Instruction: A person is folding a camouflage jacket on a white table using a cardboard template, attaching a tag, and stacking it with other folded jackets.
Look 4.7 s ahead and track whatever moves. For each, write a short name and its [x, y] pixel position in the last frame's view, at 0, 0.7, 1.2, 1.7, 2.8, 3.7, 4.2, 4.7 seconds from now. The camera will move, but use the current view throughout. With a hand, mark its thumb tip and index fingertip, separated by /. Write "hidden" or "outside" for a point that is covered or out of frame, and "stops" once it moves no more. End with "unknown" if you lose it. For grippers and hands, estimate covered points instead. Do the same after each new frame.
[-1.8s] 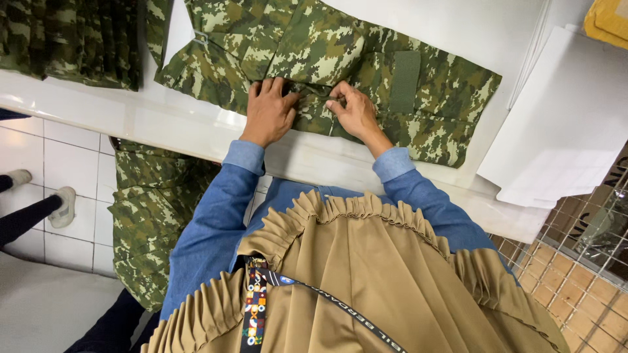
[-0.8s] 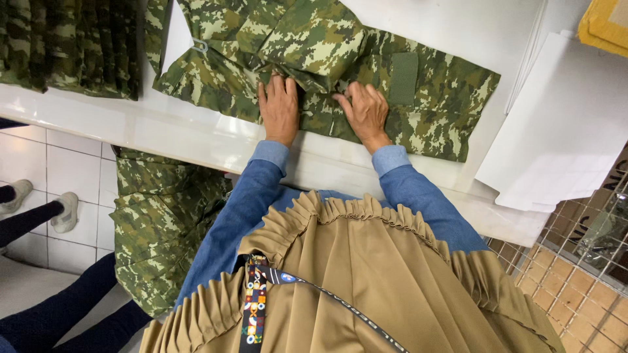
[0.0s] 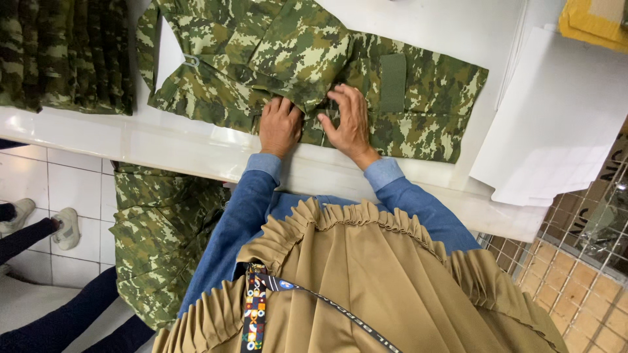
camouflage jacket: [314, 84] [311, 87] [304, 81] [304, 81] [299, 84] [302, 86] [306, 82] [306, 89]
left hand: [301, 116]/[297, 116] [282, 113]/[275, 107] [296, 122]/[280, 102] [270, 110]/[251, 87] [281, 83]/[248, 52] [318, 127]/[320, 140] [301, 88]/[289, 57] [301, 96]/[289, 64]
right hand: [317, 116]/[328, 93] [322, 122]/[308, 114] [332, 57]/[334, 61] [266, 103]/[259, 63] [298, 77]/[295, 46] [340, 43]/[346, 54] [304, 92]/[307, 58] [440, 107]/[469, 113]

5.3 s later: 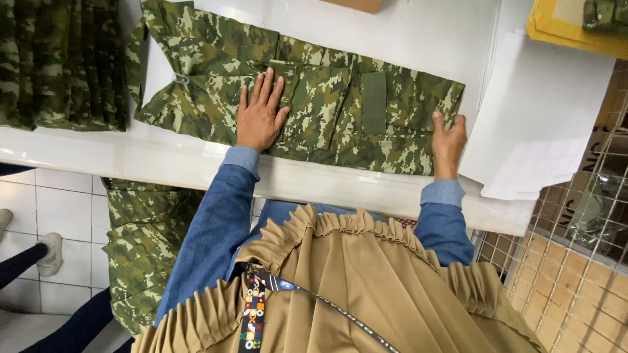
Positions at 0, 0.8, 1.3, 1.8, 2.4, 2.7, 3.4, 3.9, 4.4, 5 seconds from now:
camouflage jacket: [297, 101] [218, 65] [300, 93] [309, 101] [313, 104] [305, 104] [210, 80] [215, 79] [255, 72] [250, 98]
left hand: [289, 110]/[284, 81] [270, 121]/[263, 107] [286, 129]/[272, 90] [295, 112]/[286, 82] [325, 125]/[315, 98] [312, 131]/[314, 104] [283, 137]/[283, 137] [285, 136]/[278, 119] [272, 159]/[233, 146] [248, 164]/[218, 151]
right hand: [437, 118]/[451, 122] [72, 2]/outside [450, 61]/[460, 33] [342, 108]/[374, 83] [396, 115]/[427, 96] [430, 120]/[473, 124] [101, 52]/[130, 49] [269, 32]/[276, 41] [322, 96]/[327, 112] [258, 66]/[259, 48]

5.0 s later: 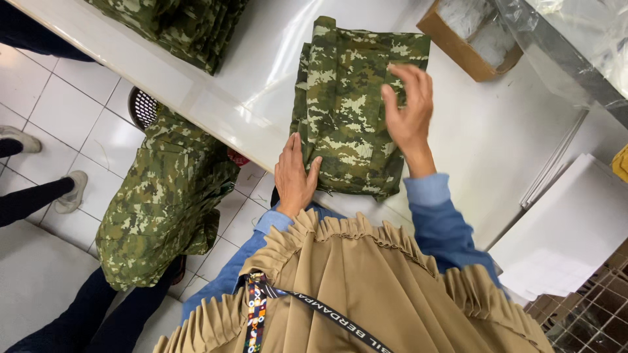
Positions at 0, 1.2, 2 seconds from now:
camouflage jacket: [358, 110] [355, 111] [355, 126]
left hand: [319, 163]/[297, 138] [300, 153]/[298, 141] [316, 70]/[317, 81]
right hand: [387, 89]/[392, 74] [317, 79]/[324, 42] [361, 88]/[362, 67]

